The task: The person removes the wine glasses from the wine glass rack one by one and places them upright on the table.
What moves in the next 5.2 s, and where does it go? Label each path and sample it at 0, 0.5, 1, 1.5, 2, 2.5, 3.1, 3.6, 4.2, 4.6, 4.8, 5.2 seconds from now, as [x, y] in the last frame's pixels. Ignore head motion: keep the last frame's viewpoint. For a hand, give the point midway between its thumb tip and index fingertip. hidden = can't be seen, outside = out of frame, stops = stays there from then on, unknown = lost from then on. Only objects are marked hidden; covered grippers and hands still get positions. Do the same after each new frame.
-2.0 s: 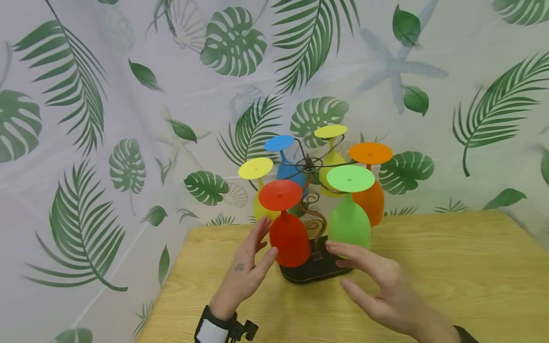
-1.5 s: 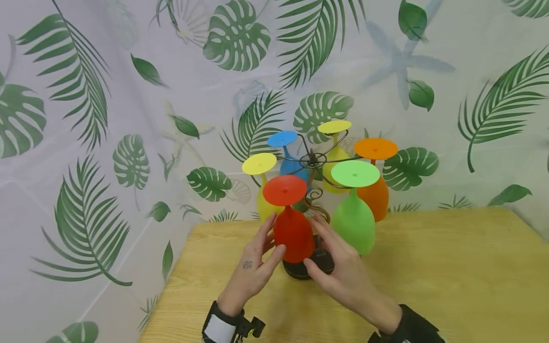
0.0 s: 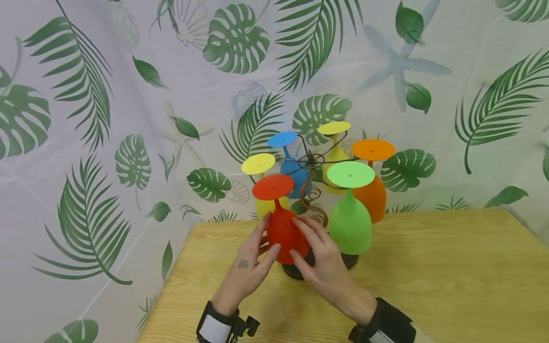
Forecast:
red plastic wine glass: [285, 226] [283, 223] [288, 218] [293, 216] [300, 217] [302, 219] [300, 227] [297, 235] [298, 243] [300, 250] [301, 253] [302, 259]
right hand: [297, 231] [297, 227] [302, 223] [308, 221] [315, 222] [316, 226] [314, 235] [313, 243] [312, 253] [313, 259] [318, 259] [324, 256]

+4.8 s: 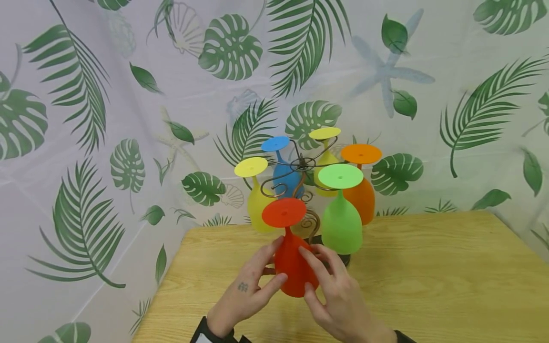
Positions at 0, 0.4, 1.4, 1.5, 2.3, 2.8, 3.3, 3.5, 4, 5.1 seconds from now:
red plastic wine glass: [293, 253] [295, 260] [296, 271] [296, 272] [296, 272] [296, 272] [294, 276] [294, 276] [295, 269] [292, 284]
left hand: [295, 247] [295, 250] [293, 254] [293, 254] [292, 258] [289, 255] [288, 255] [288, 256] [287, 250] [287, 260]
right hand: [310, 259] [315, 256] [306, 270] [307, 272] [309, 274] [309, 268] [305, 269] [305, 269] [308, 264] [303, 274]

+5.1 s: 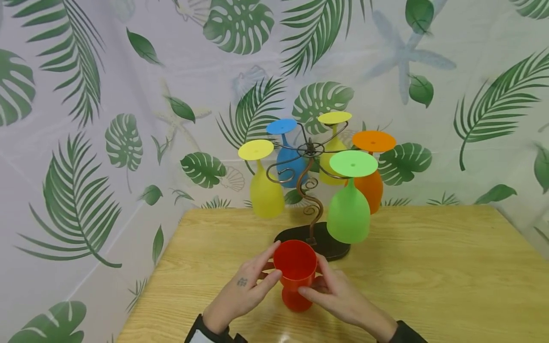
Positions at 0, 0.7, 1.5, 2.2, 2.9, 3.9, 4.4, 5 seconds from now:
green plastic wine glass: [349, 201] [349, 201] [349, 201] [349, 201] [348, 202] [343, 209] [339, 210] [334, 206]
left hand: [290, 248] [290, 247] [286, 231] [317, 211] [336, 212] [335, 217] [333, 215] [328, 212]
right hand: [305, 263] [306, 262] [352, 244] [362, 207] [355, 207] [350, 213] [345, 212] [341, 208]

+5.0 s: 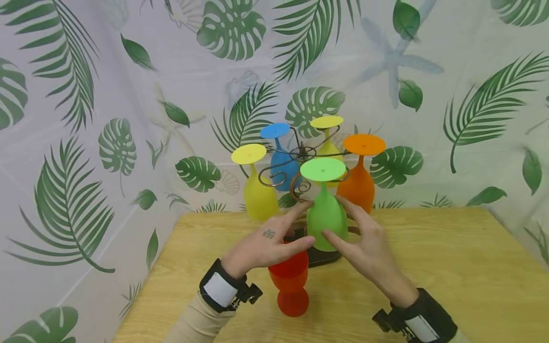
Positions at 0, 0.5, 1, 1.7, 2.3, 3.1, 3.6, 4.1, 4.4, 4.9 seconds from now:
green plastic wine glass: [326, 209] [325, 205] [335, 201] [346, 200] [351, 204] [353, 219] [349, 237] [346, 247] [345, 251] [344, 258]
left hand: [321, 214] [322, 210] [332, 206] [342, 206] [346, 211] [346, 226] [344, 237] [349, 244] [347, 245] [344, 247]
right hand: [334, 211] [333, 206] [342, 203] [352, 204] [358, 207] [359, 222] [356, 235] [355, 243] [367, 241] [360, 254]

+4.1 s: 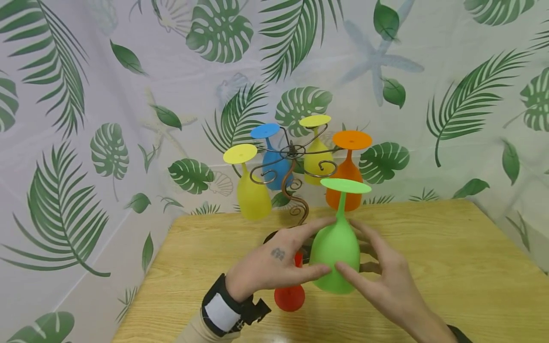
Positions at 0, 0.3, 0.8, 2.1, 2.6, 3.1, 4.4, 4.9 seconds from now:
green plastic wine glass: [336, 241] [335, 244] [333, 251] [331, 256] [344, 250] [340, 242] [326, 267] [326, 271]
left hand: [338, 237] [336, 238] [333, 239] [323, 232] [329, 234] [325, 228] [311, 252] [310, 253]
right hand: [344, 236] [355, 233] [348, 246] [339, 254] [345, 246] [342, 240] [329, 258] [327, 260]

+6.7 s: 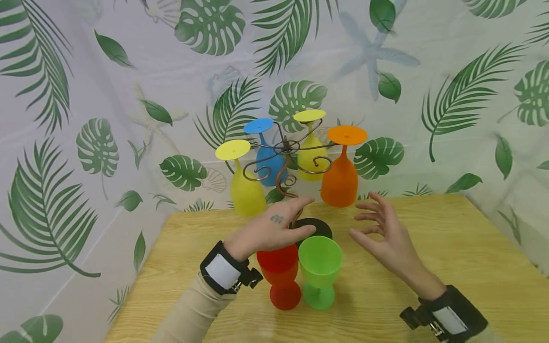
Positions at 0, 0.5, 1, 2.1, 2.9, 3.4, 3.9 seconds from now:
orange plastic wine glass: [341, 171] [341, 171] [341, 171] [331, 171] [331, 176] [339, 173] [341, 171]
left hand: [321, 210] [326, 194] [335, 188] [328, 186] [327, 190] [334, 189] [336, 186]
right hand: [362, 207] [350, 174] [346, 173] [336, 174] [337, 177] [343, 176] [346, 173]

